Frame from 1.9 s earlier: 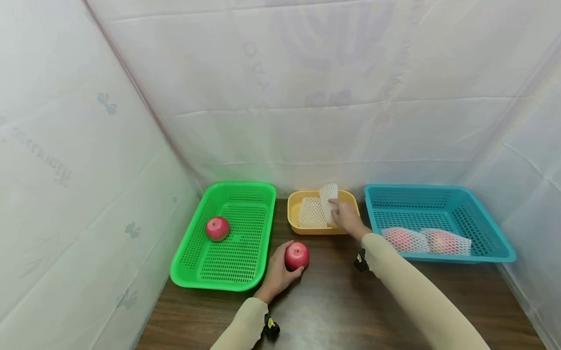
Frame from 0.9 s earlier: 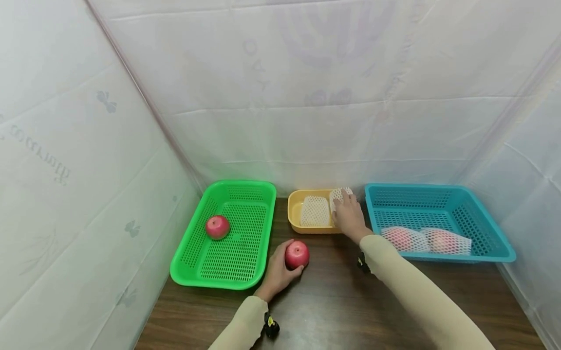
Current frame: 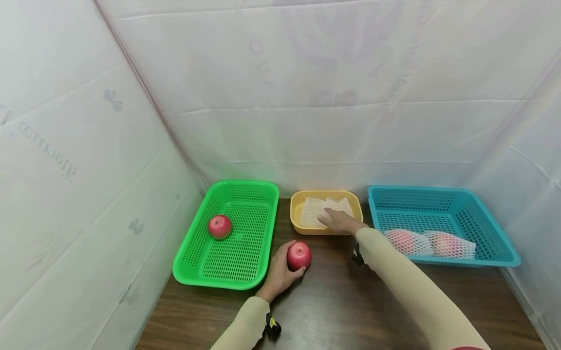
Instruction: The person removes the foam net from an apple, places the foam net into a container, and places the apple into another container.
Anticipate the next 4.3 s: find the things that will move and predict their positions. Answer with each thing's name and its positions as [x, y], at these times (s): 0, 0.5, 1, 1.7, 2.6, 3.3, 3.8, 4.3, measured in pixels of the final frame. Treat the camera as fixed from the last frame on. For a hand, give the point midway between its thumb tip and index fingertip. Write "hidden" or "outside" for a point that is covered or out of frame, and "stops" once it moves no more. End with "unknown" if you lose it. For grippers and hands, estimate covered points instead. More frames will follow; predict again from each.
red apple: [299, 256] [299, 255] [300, 255] [302, 256] [304, 256] [303, 255] [301, 245] [287, 229]
left hand: [293, 255] [293, 255] [293, 255] [296, 255] [296, 258] [297, 254] [294, 246] [284, 230]
right hand: [315, 213] [317, 213] [323, 213] [320, 211] [310, 230] [305, 241] [302, 242] [294, 243]

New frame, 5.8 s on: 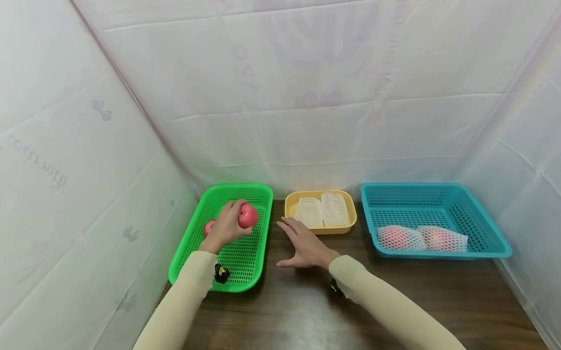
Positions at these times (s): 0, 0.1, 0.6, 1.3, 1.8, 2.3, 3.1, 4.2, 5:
red apple: [247, 216] [245, 216] [240, 218] [237, 221] [238, 224] [241, 225] stops
left hand: [242, 215] [240, 216] [234, 219] [231, 221] [232, 224] [237, 225] [240, 226] [242, 220] [242, 211]
right hand: [271, 244] [269, 244] [262, 244] [255, 245] [252, 245] [252, 245] [252, 246] [253, 246] [265, 232]

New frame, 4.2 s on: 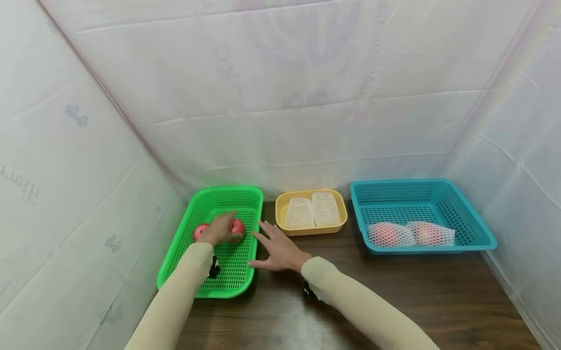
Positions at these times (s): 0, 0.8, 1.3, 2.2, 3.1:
right hand: [244, 249] [255, 235] [276, 222] [305, 203] [331, 199]

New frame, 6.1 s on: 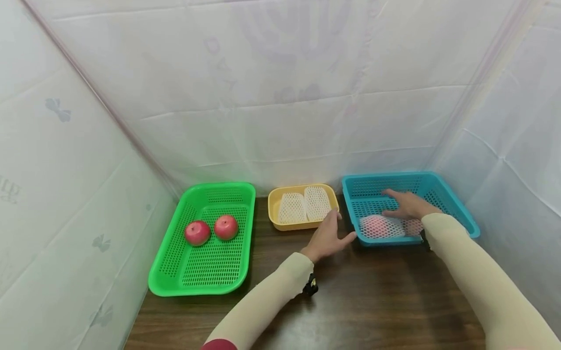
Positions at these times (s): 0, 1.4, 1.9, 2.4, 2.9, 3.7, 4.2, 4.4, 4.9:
apple wrapped in foam net: [415, 227] [415, 227] [415, 226] [415, 225] [415, 224] [414, 221] [413, 217] [413, 214] [408, 212]

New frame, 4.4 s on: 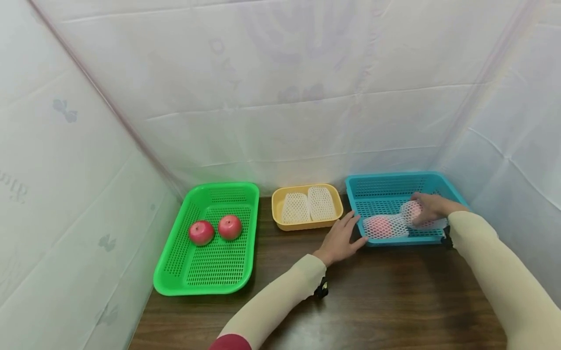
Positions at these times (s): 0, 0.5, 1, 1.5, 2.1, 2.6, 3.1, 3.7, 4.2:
apple wrapped in foam net: [417, 214] [412, 212] [412, 208] [412, 207] [412, 201] [411, 198] [405, 194] [397, 198] [385, 204]
left hand: [357, 227] [357, 229] [354, 230] [348, 230] [334, 231] [324, 232] [314, 234] [303, 237] [299, 240]
right hand: [406, 213] [402, 213] [403, 209] [402, 206] [403, 202] [403, 197] [397, 194] [389, 199] [377, 204]

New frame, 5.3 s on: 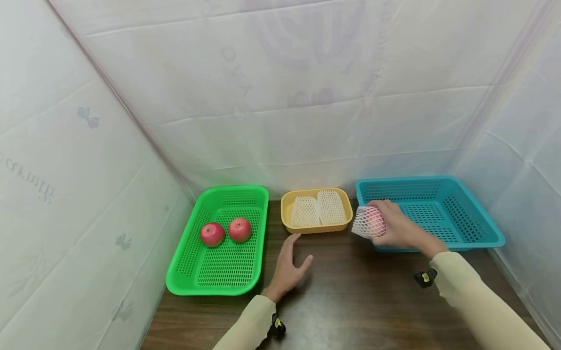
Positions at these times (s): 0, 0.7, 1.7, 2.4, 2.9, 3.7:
apple wrapped in foam net: [371, 223] [343, 232] [316, 251] [312, 254] stops
right hand: [363, 223] [336, 233] [308, 252] [304, 255] stops

